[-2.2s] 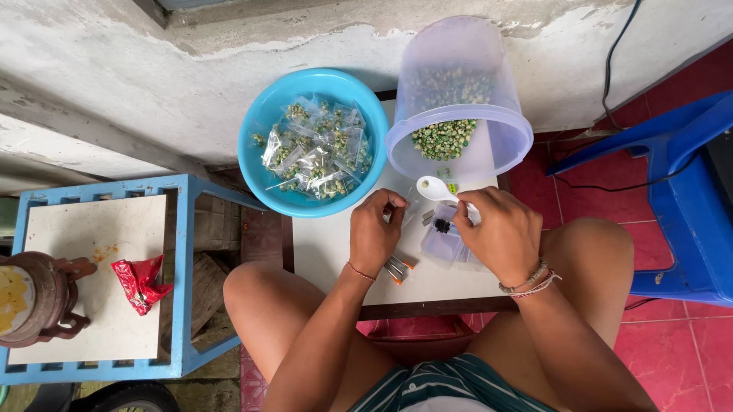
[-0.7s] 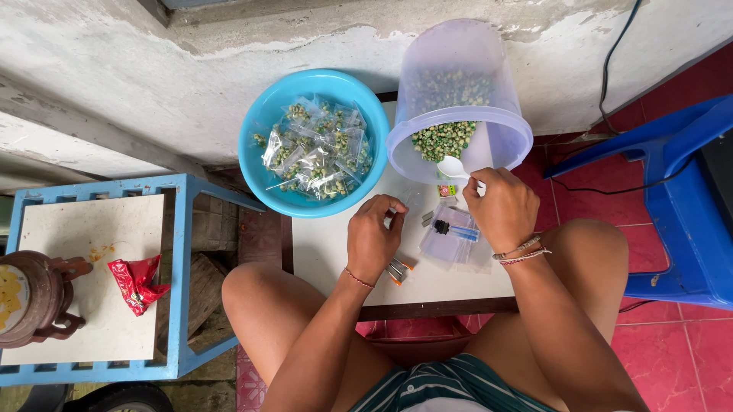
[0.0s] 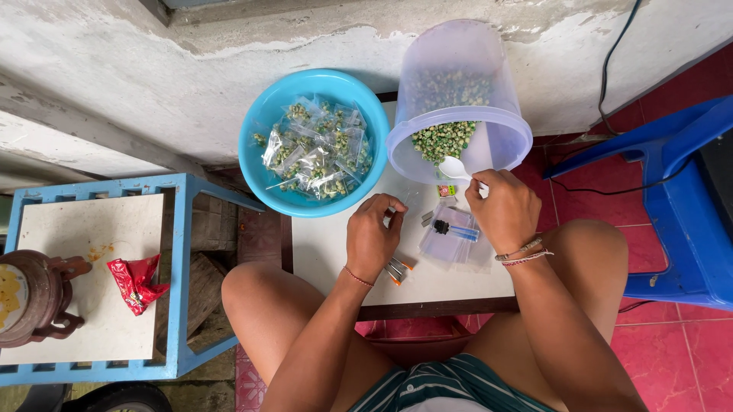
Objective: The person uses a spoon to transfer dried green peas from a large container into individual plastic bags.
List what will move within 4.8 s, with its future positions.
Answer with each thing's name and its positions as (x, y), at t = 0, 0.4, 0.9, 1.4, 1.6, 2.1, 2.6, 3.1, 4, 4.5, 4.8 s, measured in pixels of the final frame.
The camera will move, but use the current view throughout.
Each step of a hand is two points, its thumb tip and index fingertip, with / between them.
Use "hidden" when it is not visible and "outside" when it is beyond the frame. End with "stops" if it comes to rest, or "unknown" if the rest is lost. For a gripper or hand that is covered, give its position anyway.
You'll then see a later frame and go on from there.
white plastic spoon: (463, 173) (464, 173) (438, 195) (457, 181) (463, 180) (453, 177) (447, 189) (436, 193) (456, 181) (451, 177) (449, 176)
right hand: (478, 184)/(479, 181) (480, 183)/(482, 178) (455, 205)/(453, 202) (474, 190)/(475, 186) (478, 189)/(480, 185) (467, 185)/(468, 183) (462, 196)/(463, 191) (454, 203)/(450, 198) (469, 191)/(472, 185) (463, 185)/(465, 183) (461, 184)/(463, 183)

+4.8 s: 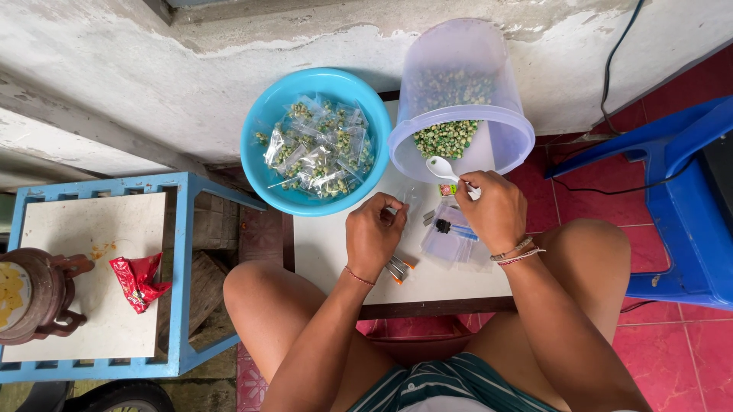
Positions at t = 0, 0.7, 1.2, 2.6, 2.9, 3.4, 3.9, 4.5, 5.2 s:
white plastic spoon: (451, 175) (448, 181) (445, 173) (438, 192) (435, 192) (451, 181) (446, 172) (450, 185) (438, 191)
right hand: (463, 184)/(465, 182) (459, 190)/(461, 186) (455, 183)/(457, 179) (457, 203)/(451, 198) (453, 202)/(449, 199) (465, 191)/(466, 187) (455, 181)/(457, 178) (461, 192)/(462, 188) (456, 202)/(452, 198)

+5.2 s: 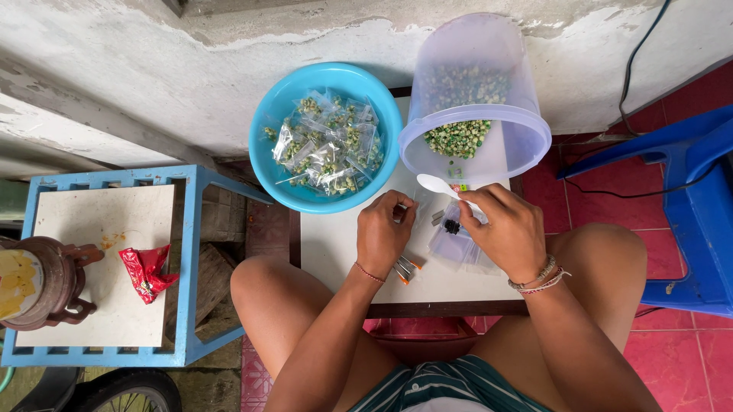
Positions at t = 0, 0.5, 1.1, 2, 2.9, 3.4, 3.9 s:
white plastic spoon: (448, 191) (453, 185) (462, 178) (464, 175) (474, 178) (473, 178) (464, 174)
small orange and metal stapler: (405, 268) (405, 268) (405, 268) (320, 173) (323, 188) stops
small clear plastic bag with peas: (419, 204) (414, 201) (408, 201) (396, 202) stops
left hand: (413, 207)/(408, 207) (408, 209)/(411, 191) (389, 215)/(402, 205) (317, 186)/(308, 168) (442, 277)/(448, 264) (447, 251)/(443, 255) (447, 250)/(447, 253)
right hand: (466, 203)/(463, 198) (467, 196)/(466, 188) (475, 188)/(473, 181) (476, 185)/(477, 178) (485, 189)/(488, 182) (484, 189)/(486, 183) (475, 183)/(478, 179)

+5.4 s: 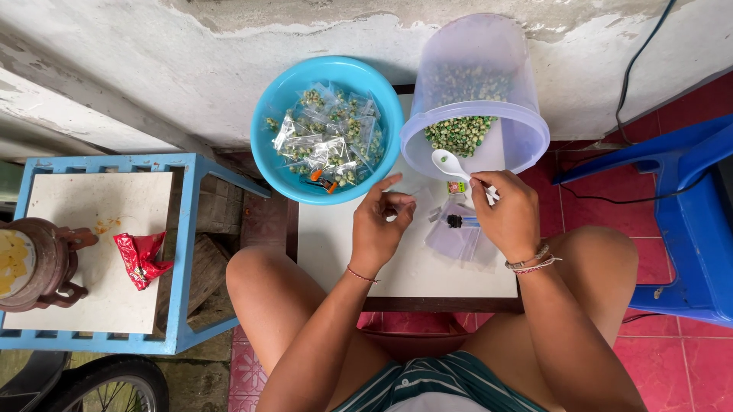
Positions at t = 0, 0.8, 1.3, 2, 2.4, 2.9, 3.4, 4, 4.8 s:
white plastic spoon: (462, 173) (455, 176) (451, 179) (455, 180) stops
left hand: (412, 208)/(400, 177) (416, 210)/(405, 187) (413, 202)/(402, 202) (408, 207)/(415, 191) (399, 217)/(418, 204) (415, 224)/(413, 217) (411, 210)/(421, 203) (405, 208)/(417, 201) (414, 209)/(417, 192)
right hand: (476, 181)/(473, 178) (473, 182)/(467, 180) (472, 186)/(464, 184) (474, 185)/(467, 181) (472, 188)/(465, 182) (467, 189)/(460, 185) (466, 190)/(459, 186) (467, 191)/(460, 187) (472, 191)/(465, 188)

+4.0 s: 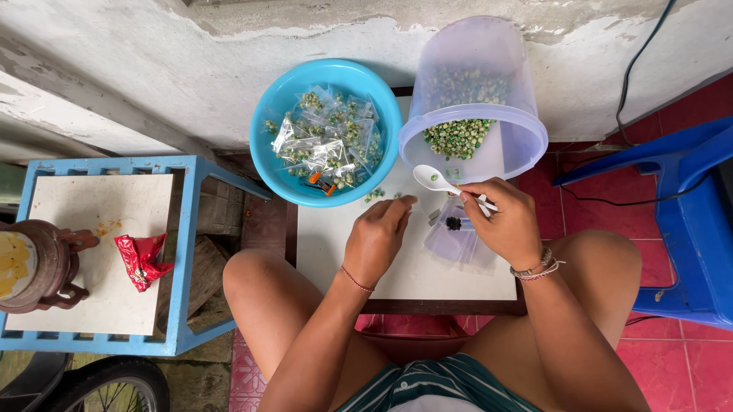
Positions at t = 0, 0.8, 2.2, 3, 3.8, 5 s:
white plastic spoon: (448, 187) (453, 188) (450, 189) (451, 198) (450, 207) (446, 207)
small clear plastic bag: (417, 207) (415, 209) (419, 225) (410, 209) (411, 208) (414, 203)
left hand: (404, 211)/(416, 203) (412, 212)/(415, 195) (418, 208)/(413, 201) (402, 201)/(406, 193) (400, 201)/(404, 199) (412, 217)/(411, 177)
right hand: (465, 193)/(458, 189) (471, 194)/(464, 190) (468, 196)/(461, 192) (471, 202)/(465, 200) (467, 211)/(463, 208) (460, 211)/(455, 209)

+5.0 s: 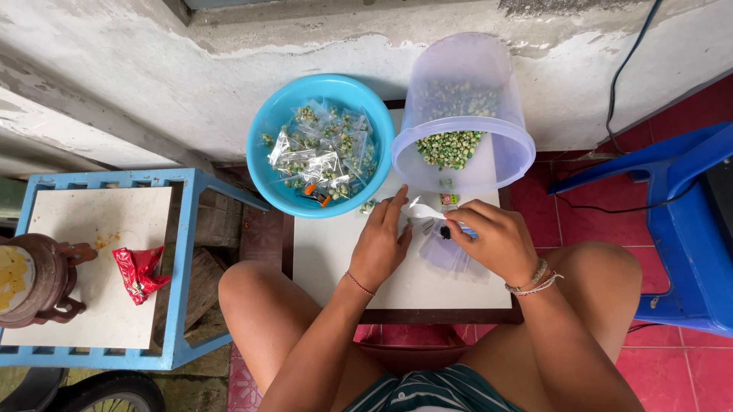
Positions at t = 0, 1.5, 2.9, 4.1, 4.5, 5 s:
white plastic spoon: (439, 216) (479, 185) (477, 174) (440, 208) (438, 208) (454, 188)
left hand: (406, 227)/(404, 187) (395, 223)/(400, 196) (403, 228)/(409, 202) (402, 216)/(402, 190) stops
right hand: (452, 220)/(448, 219) (488, 194)/(493, 192) (483, 190)/(486, 181) (461, 227)/(453, 220) (458, 224)/(452, 224) (465, 199)/(464, 193)

